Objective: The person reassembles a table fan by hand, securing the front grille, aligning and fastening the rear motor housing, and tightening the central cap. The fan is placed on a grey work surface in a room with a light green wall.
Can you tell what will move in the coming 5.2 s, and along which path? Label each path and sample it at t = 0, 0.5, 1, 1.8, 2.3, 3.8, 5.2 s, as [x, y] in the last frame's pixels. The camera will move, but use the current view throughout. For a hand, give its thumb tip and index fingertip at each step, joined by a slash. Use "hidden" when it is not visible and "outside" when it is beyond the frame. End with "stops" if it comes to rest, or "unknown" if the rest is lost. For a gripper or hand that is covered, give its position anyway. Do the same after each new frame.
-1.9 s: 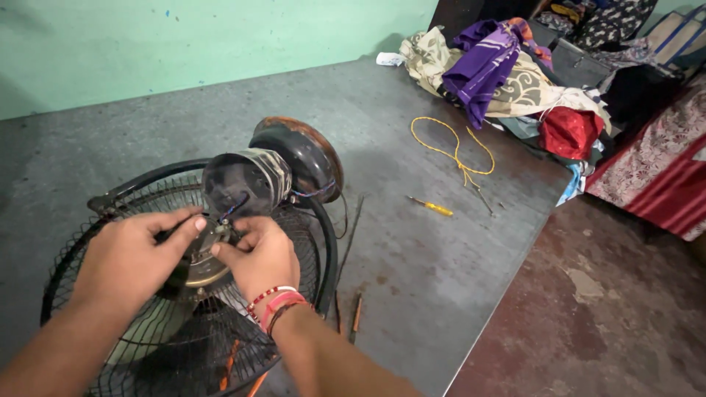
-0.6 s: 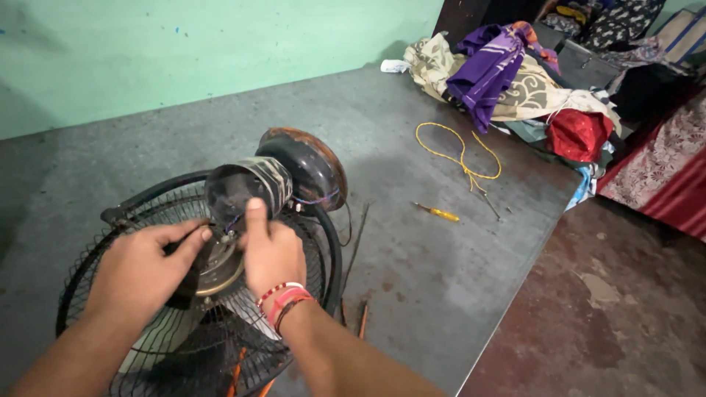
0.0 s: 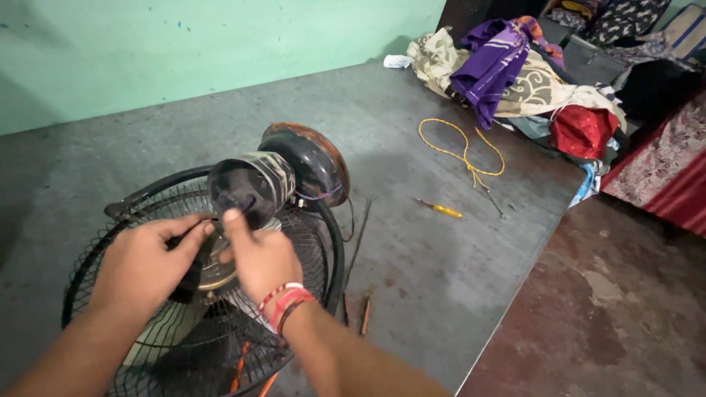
black table fan: [207, 282] [205, 287] [202, 285] [206, 283] [206, 289] [248, 272] [248, 265]
left hand: [206, 230]/[196, 220] [205, 233]/[198, 221] [206, 234]/[198, 222] [207, 235]/[197, 223] [207, 237]/[200, 224] [168, 240]/[153, 211] [172, 246]/[147, 240]
right hand: [236, 208]/[231, 253] [239, 215]/[238, 234] [234, 218]/[238, 251] [233, 260]/[230, 245] [222, 251]/[231, 233] [208, 256]/[204, 217] [226, 237]/[215, 229]

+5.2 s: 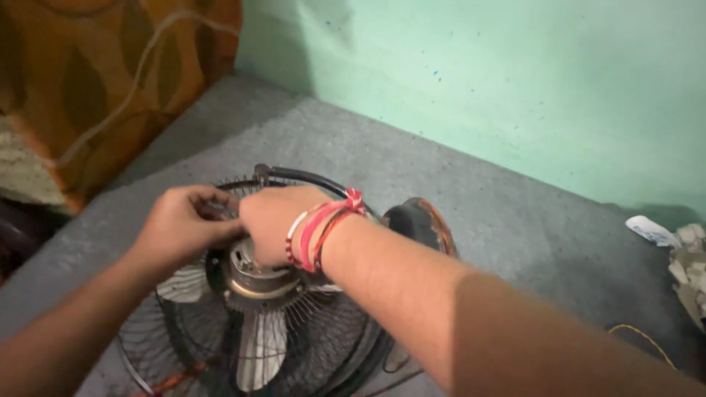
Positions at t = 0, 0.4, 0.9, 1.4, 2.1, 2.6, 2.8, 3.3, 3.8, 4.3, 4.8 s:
black table fan: [270, 292] [263, 298] [274, 304] [278, 308] [297, 313] [314, 322] [299, 315] [303, 311] [286, 303] [288, 300] [302, 303]
black motor housing cover: [337, 237] [337, 237] hidden hidden [337, 246] [300, 240] [286, 240] [290, 228] [267, 227] [262, 240] [276, 254]
left hand: [243, 227]/[238, 209] [235, 232]/[240, 193] [246, 233]/[254, 195] [238, 247]/[265, 199] [325, 243]/[296, 240] [276, 257]/[274, 255] [238, 264]/[230, 254] [296, 286]/[230, 206] [300, 278]/[238, 224] [291, 289]/[224, 239] [214, 295]/[158, 258]
right hand: [263, 256]/[268, 242] [260, 258]/[265, 247] [270, 260]/[269, 244] [275, 266]/[265, 253] [406, 209]/[420, 217] [354, 235]/[342, 221] [316, 276]/[320, 211] [302, 252]/[324, 200] [316, 245]/[301, 199] [287, 279]/[282, 212] [285, 299]/[273, 207]

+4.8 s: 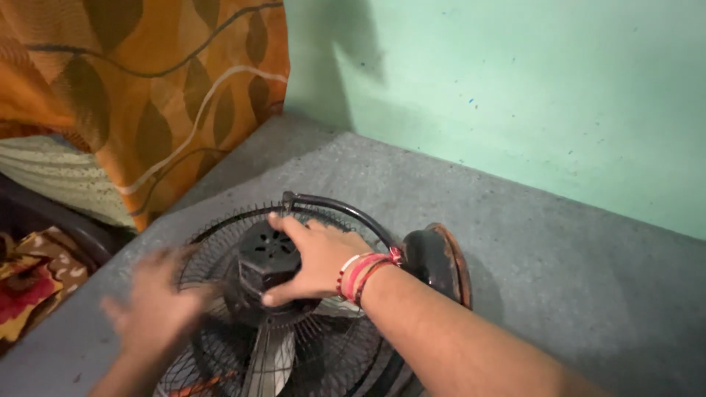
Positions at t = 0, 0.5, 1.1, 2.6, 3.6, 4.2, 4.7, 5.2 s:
black table fan: [292, 309] [301, 307] [269, 291] [434, 208] [425, 230] [447, 224] [414, 242] [414, 242]
black motor housing cover: [270, 259] [283, 258] [283, 262] [283, 262] [283, 262] outside outside outside
left hand: [225, 295]/[184, 259] [186, 311]/[156, 327] [247, 366]/[195, 370] [540, 287]/[535, 175] [486, 356]/[453, 215] [532, 275]/[424, 205] outside outside
right hand: [271, 302]/[275, 215] [301, 226]/[325, 210] [331, 324]/[363, 281] [476, 296]/[477, 280] [494, 348]/[488, 337] [596, 290]/[676, 320] outside outside

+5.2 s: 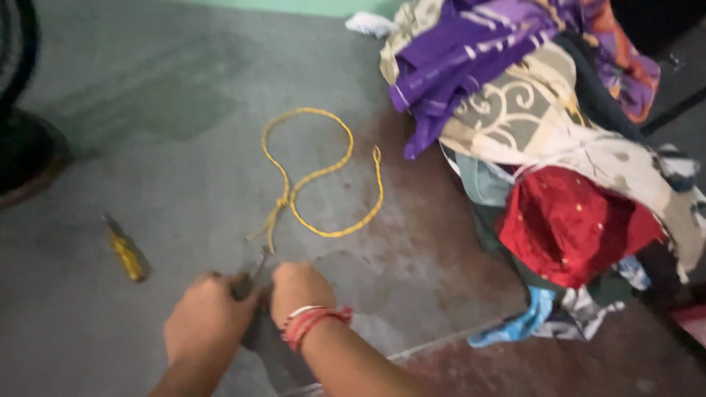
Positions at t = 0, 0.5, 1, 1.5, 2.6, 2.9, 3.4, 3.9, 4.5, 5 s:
black table fan: [17, 116] [17, 116] outside outside outside outside outside outside outside outside
left hand: [258, 296]/[241, 281] [141, 202]/[130, 196] outside outside outside outside outside outside outside outside
right hand: [281, 293]/[283, 292] [192, 210]/[193, 208] outside outside outside outside outside outside outside outside

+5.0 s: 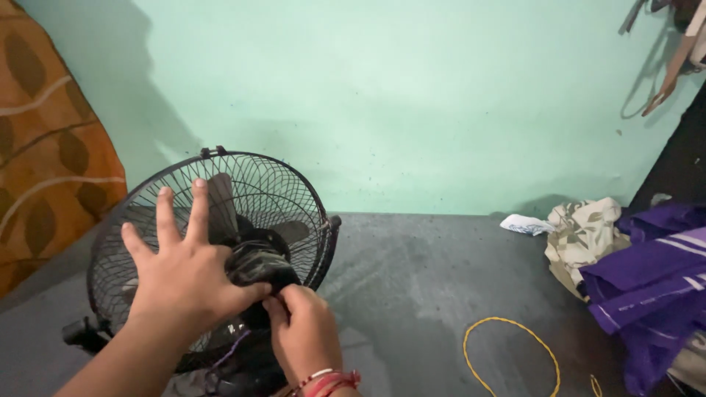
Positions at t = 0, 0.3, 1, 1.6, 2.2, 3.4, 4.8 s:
black table fan: [214, 271] [211, 272] [210, 274] [208, 272] [209, 278] [214, 280] [213, 257]
left hand: [261, 293]/[216, 281] [266, 283]/[214, 282] [266, 287]/[218, 280] [262, 282]/[204, 290] [265, 282]/[212, 288] [271, 279]/[217, 286] [267, 301]/[206, 286]
right hand: [270, 297]/[282, 305] [269, 294]/[277, 306] [270, 307]/[286, 309] [281, 289]/[279, 316] [273, 300]/[285, 301] [276, 295]/[284, 309] outside

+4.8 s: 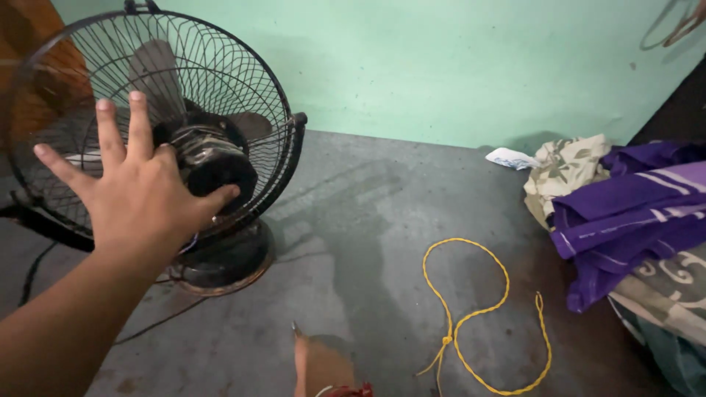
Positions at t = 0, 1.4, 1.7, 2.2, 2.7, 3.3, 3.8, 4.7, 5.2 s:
black table fan: [163, 149] [165, 159] [163, 156] [162, 155] [161, 155] [165, 162] [164, 165] [155, 159] [159, 159]
yellow screwdriver: [298, 333] [239, 206] [236, 206] [239, 204] [247, 206] [242, 206] [239, 204] [243, 203] hidden
left hand: [223, 202]/[157, 180] [223, 204]/[163, 167] [225, 201]/[165, 167] [227, 199]/[168, 166] [222, 201]/[168, 170] [224, 201]/[170, 174] [221, 201]/[172, 169] stops
right hand: [278, 328]/[283, 319] [244, 224]/[235, 206] [240, 222]/[233, 204] [246, 228]/[238, 200] [252, 222]/[243, 200] [245, 212]/[236, 200] [242, 207]/[245, 205] [245, 207]/[244, 216] [237, 199]/[250, 205]

